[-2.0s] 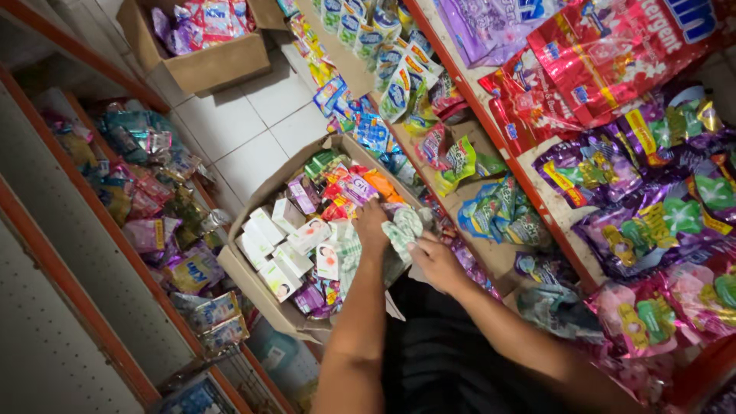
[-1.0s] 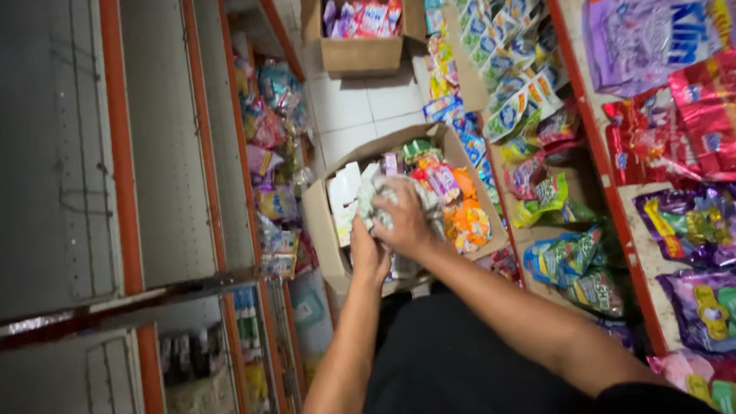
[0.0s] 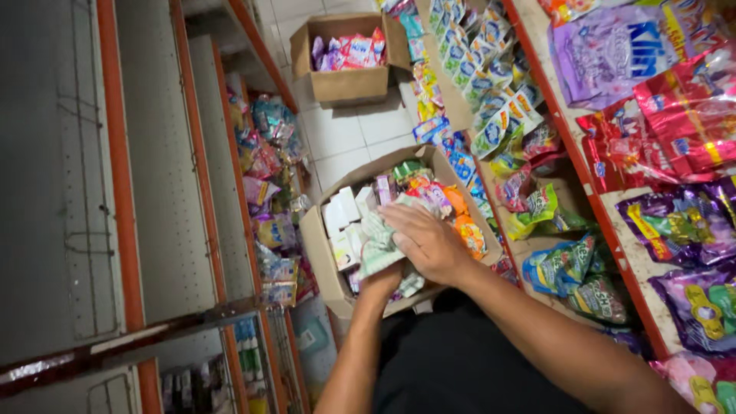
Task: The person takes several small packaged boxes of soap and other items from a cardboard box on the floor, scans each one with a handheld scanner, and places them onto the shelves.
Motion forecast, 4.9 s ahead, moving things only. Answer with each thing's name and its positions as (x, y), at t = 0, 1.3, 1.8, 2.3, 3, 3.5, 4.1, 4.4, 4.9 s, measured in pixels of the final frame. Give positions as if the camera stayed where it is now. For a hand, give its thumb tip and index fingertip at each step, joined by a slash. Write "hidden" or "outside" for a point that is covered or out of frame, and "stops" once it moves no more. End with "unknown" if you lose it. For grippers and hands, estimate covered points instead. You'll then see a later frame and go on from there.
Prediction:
green and white checked cloth: (377, 244) (417, 215) (407, 202) (414, 256) (398, 226) (407, 213) (390, 215) (401, 212) (402, 194)
purple Giv soap box: hidden (393, 225) (415, 236) (394, 218) (386, 213) (382, 239) (378, 244) (381, 247) (386, 241)
left hand: (406, 242)/(404, 225) (392, 223)/(388, 199) (427, 245)/(412, 218) (404, 228)/(376, 196) (369, 227)/(377, 199) (381, 247)/(374, 219) (384, 252)/(367, 222) (383, 260)/(361, 212) (406, 258)/(365, 212)
right hand: (404, 234)/(394, 215) (431, 203)/(413, 199) (429, 218)/(413, 220) (430, 222)/(410, 223) (407, 244)/(396, 222) (409, 223)/(387, 230) (395, 223)/(376, 239) (395, 232)/(384, 231) (398, 222)/(382, 235)

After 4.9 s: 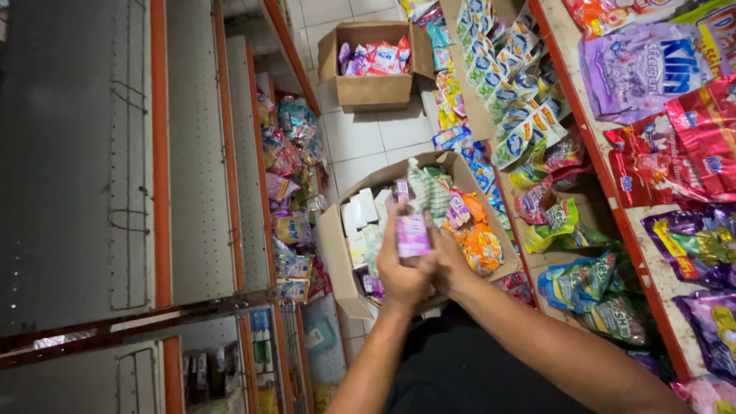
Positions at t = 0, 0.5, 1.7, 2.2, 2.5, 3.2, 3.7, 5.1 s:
green and white checked cloth: (427, 193) (427, 229) (417, 229) (389, 217) (394, 210) (407, 206) (417, 193) (457, 214)
purple Giv soap box: (412, 236) (406, 235) (418, 263) (407, 260) (398, 248) (393, 242) (414, 240) (376, 307)
left hand: (432, 252)/(393, 207) (390, 225)/(394, 202) (395, 222)/(406, 231) (375, 250)/(384, 222) (369, 235)/(376, 218) (368, 231)/(381, 205) (432, 246)/(401, 223) (334, 295)/(351, 286)
right hand: (421, 221)/(404, 233) (431, 218)/(412, 226) (416, 236)/(410, 221) (399, 222)/(382, 218) (410, 232)/(389, 236) (406, 244)/(394, 240) (436, 214)/(420, 225) (483, 197)/(481, 173)

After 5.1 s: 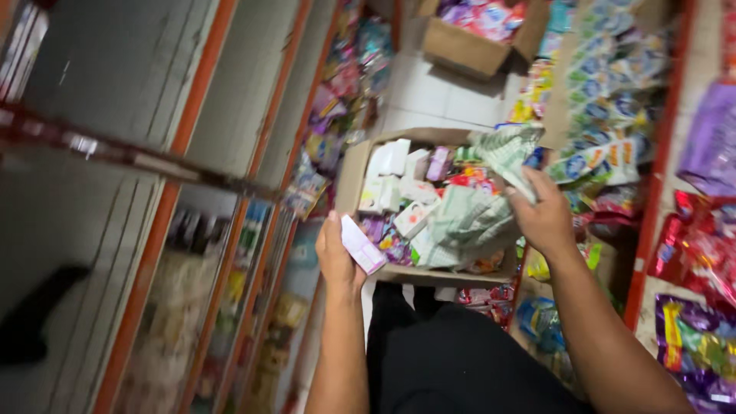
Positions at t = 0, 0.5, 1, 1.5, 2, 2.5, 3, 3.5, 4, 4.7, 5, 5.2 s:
green and white checked cloth: (481, 201) (464, 203) stops
purple Giv soap box: (362, 245) (301, 326) outside outside outside outside outside outside outside outside outside outside
black handheld barcode scanner: (35, 316) (35, 316) (35, 316) (72, 276) (80, 348) outside (34, 359) (62, 254) (36, 291) (53, 277) stops
left hand: (330, 215)/(348, 216) (268, 326)/(278, 309) outside outside outside outside outside outside outside outside outside outside
right hand: (514, 195)/(526, 170) (328, 341)/(307, 315) outside (72, 282)/(26, 245) (119, 359)/(101, 344) outside (78, 366)/(49, 337) (92, 244)/(37, 231) (56, 281)/(10, 263) outside outside outside

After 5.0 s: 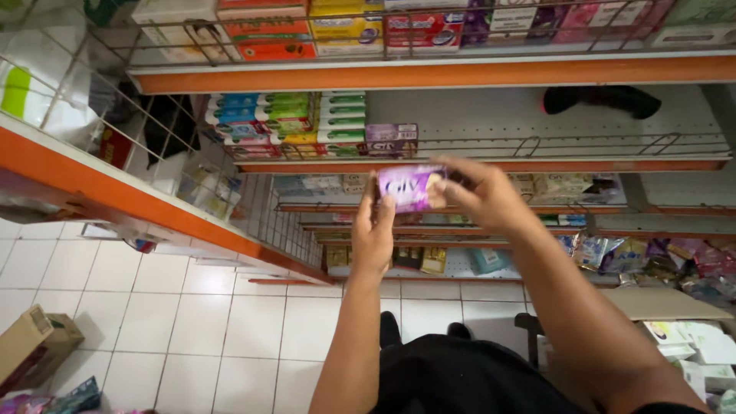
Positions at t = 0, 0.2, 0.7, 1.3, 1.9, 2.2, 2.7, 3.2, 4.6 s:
purple Giv soap box: (411, 189) (430, 108) (389, 115) (393, 117) (393, 117) hidden hidden hidden hidden
left hand: (388, 196)/(379, 175) (370, 195)/(361, 175) (343, 226)/(347, 214) (378, 240)/(381, 232) (483, 302)/(482, 300) (529, 367)/(516, 360) (593, 387)/(583, 379) outside/(661, 410) outside
right hand: (440, 188)/(434, 166) (453, 113)/(462, 93) (417, 124)/(418, 109) (412, 126)/(424, 97) (525, 363)/(522, 359) outside outside outside outside

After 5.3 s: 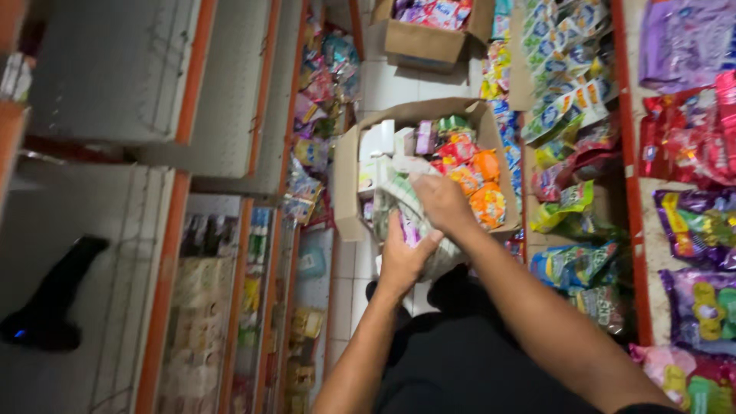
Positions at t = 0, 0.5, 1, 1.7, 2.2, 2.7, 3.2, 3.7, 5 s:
green and white checked cloth: (405, 201) (347, 272) (331, 279) (379, 247) (420, 194) (422, 168) (428, 167) (447, 143) (441, 195)
purple Giv soap box: (411, 231) hidden hidden (341, 225) (396, 181) (412, 148) (401, 139) (436, 128) (247, 347)
left hand: (430, 234)/(406, 208) (322, 266)/(330, 242) (322, 269)/(343, 271) (370, 226)/(323, 210) (416, 193)/(364, 162) (430, 164)/(389, 131) (411, 143)/(373, 130) (430, 130)/(407, 120) (235, 379)/(224, 360)
right hand: (413, 183)/(416, 193) (335, 237)/(329, 234) (317, 240)/(327, 254) (380, 216)/(364, 216) (400, 158)/(370, 163) (416, 141)/(396, 143) (411, 149)/(398, 153) (457, 104)/(438, 112) (355, 240)/(352, 233)

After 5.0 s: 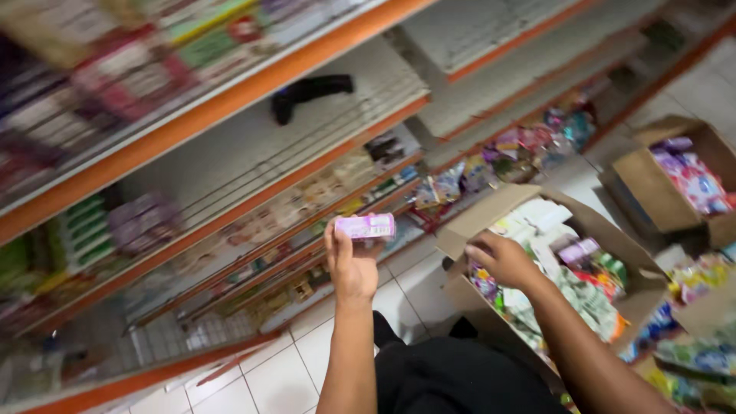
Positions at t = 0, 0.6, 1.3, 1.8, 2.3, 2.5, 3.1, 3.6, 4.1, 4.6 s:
purple Giv soap box: (365, 228) (184, 323) (163, 309) (198, 297) (207, 325) (207, 317) (212, 256) (158, 196) (146, 193) (142, 199)
black handheld barcode scanner: (308, 94) (307, 100) (275, 233) (273, 266) (288, 132) (292, 98) (307, 106) (320, 99) stops
left hand: (337, 236)/(339, 220) (169, 342)/(160, 337) (157, 328)/(146, 335) (193, 318)/(182, 325) (194, 360)/(204, 320) (198, 340)/(201, 327) (208, 275)/(193, 267) (152, 257)/(112, 248) (185, 270)/(136, 247) (187, 270)/(138, 249)
right hand: (470, 253)/(471, 246) (317, 102)/(311, 56) (296, 262)/(288, 254) (289, 296)/(283, 280) (321, 103)/(321, 79) (324, 93)/(323, 72) (322, 85)/(321, 66) (174, 196)/(176, 177) (153, 189)/(162, 176) (163, 203)/(169, 178)

